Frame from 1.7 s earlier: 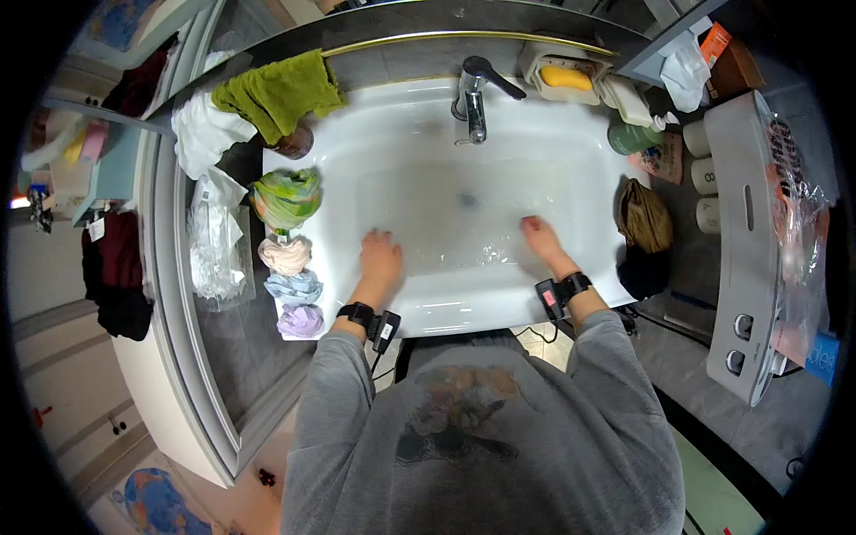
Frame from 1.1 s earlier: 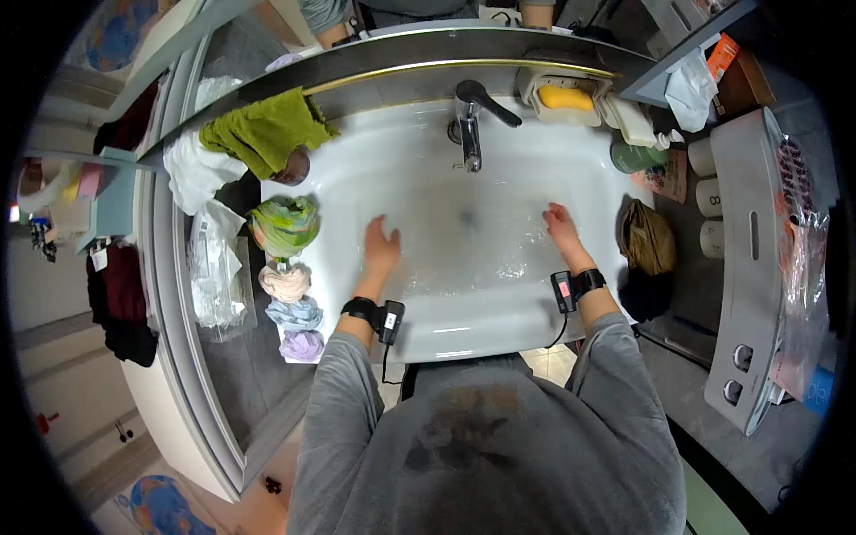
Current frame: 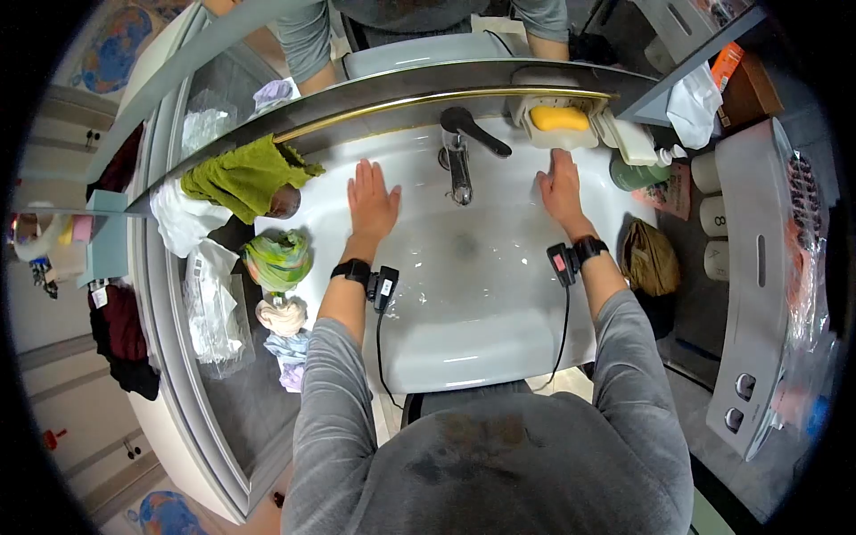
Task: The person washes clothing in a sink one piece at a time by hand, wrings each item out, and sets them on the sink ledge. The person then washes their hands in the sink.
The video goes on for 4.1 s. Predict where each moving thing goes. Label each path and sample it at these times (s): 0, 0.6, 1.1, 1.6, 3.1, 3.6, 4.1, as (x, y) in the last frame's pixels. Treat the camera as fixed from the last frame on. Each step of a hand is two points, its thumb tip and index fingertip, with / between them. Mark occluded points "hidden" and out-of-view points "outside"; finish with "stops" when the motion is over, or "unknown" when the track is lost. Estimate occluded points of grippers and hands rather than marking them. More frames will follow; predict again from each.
left hand: (396, 187)/(372, 162) (457, 233)/(458, 205) (425, 286)/(420, 272) (426, 245)/(418, 224) (415, 277)/(399, 246) (437, 296)/(428, 272) (388, 241)/(365, 221)
right hand: (543, 172)/(550, 146) (466, 236)/(463, 198) (519, 278)/(522, 265) (515, 240)/(513, 227) (486, 253)/(480, 218) (494, 279)/(498, 257) (509, 222)/(523, 200)

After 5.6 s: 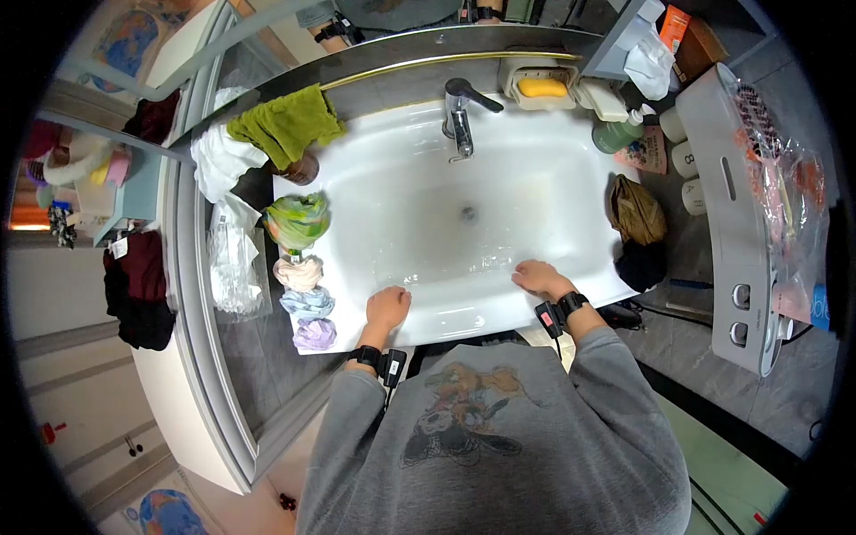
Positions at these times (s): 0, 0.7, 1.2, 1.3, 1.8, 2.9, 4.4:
left hand: (406, 291)/(403, 292) (404, 289)/(396, 289) (402, 287)/(396, 287) (403, 287)/(396, 287) (403, 270)/(382, 261) (382, 254)/(382, 254) (419, 262)/(409, 259)
right hand: (515, 273)/(520, 269) (466, 228)/(468, 223) (464, 224)/(467, 221) (465, 222)/(467, 219) (545, 222)/(557, 216) (543, 218)/(544, 216) (522, 234)/(527, 239)

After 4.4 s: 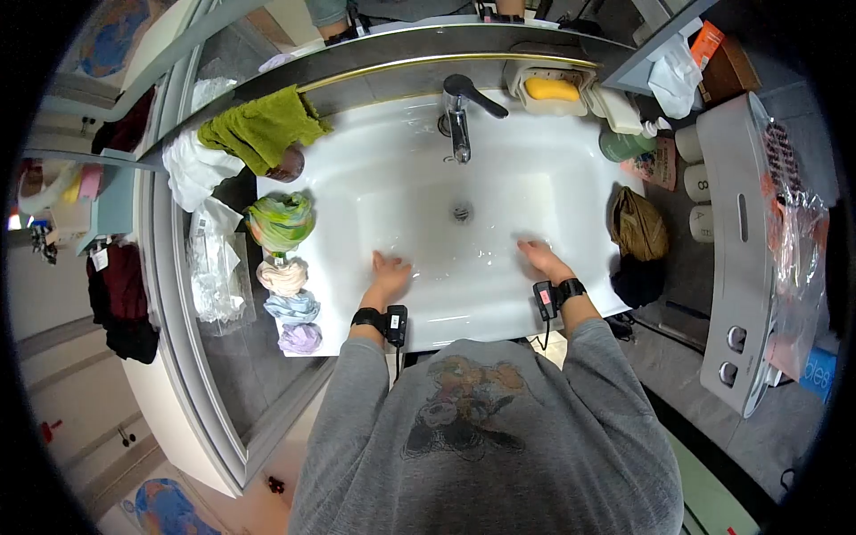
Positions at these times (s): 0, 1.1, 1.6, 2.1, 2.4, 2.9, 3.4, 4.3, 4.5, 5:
left hand: (408, 262)/(398, 257) (430, 227)/(421, 211) (426, 252)/(418, 244) (406, 263)/(401, 256) (404, 241)/(400, 235) (419, 186)/(422, 188) (448, 177)/(453, 182) (429, 184)/(448, 181) (421, 178)/(438, 174) (438, 175)/(460, 175)
right hand: (517, 240)/(522, 242) (505, 203)/(512, 188) (509, 245)/(516, 228) (528, 249)/(532, 237) (525, 221)/(533, 195) (483, 117)/(477, 84) (468, 97)/(463, 77) (462, 174)/(449, 182) (447, 164)/(441, 175) (492, 183)/(473, 174)

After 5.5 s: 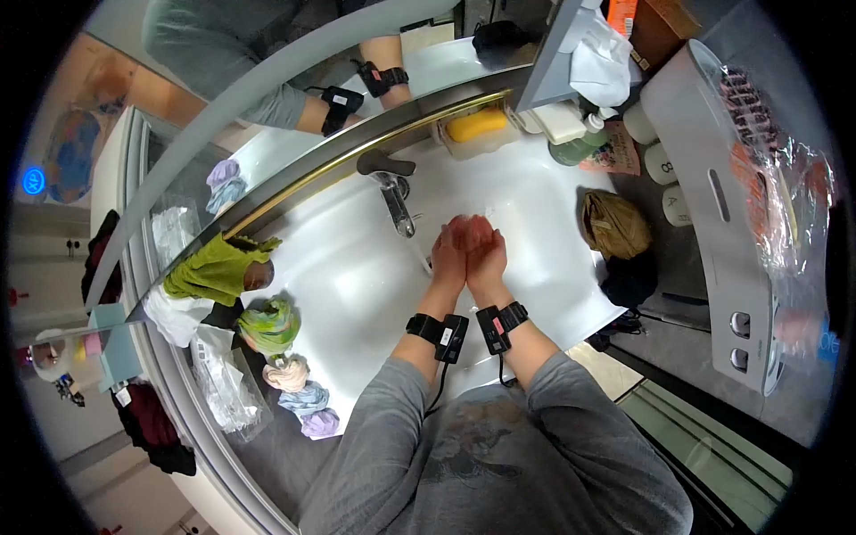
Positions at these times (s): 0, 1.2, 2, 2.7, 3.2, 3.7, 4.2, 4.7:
dark faucet lever handle: (387, 165) (387, 165) (387, 165) (387, 165) (391, 154) (403, 153) (412, 154) (412, 154)
left hand: (444, 222)/(463, 214) (530, 270)/(540, 268) (401, 261)/(411, 246) (360, 361)/(365, 354) (382, 328)/(384, 323) (387, 328)/(388, 323) (379, 318)/(363, 313) (434, 298)/(420, 281)
right hand: (497, 228)/(477, 213) (559, 279)/(549, 273) (442, 243)/(422, 241) (367, 315)/(366, 307) (405, 207)/(385, 175) (429, 210)/(406, 181) (522, 259)/(524, 243) (479, 280)/(478, 261)

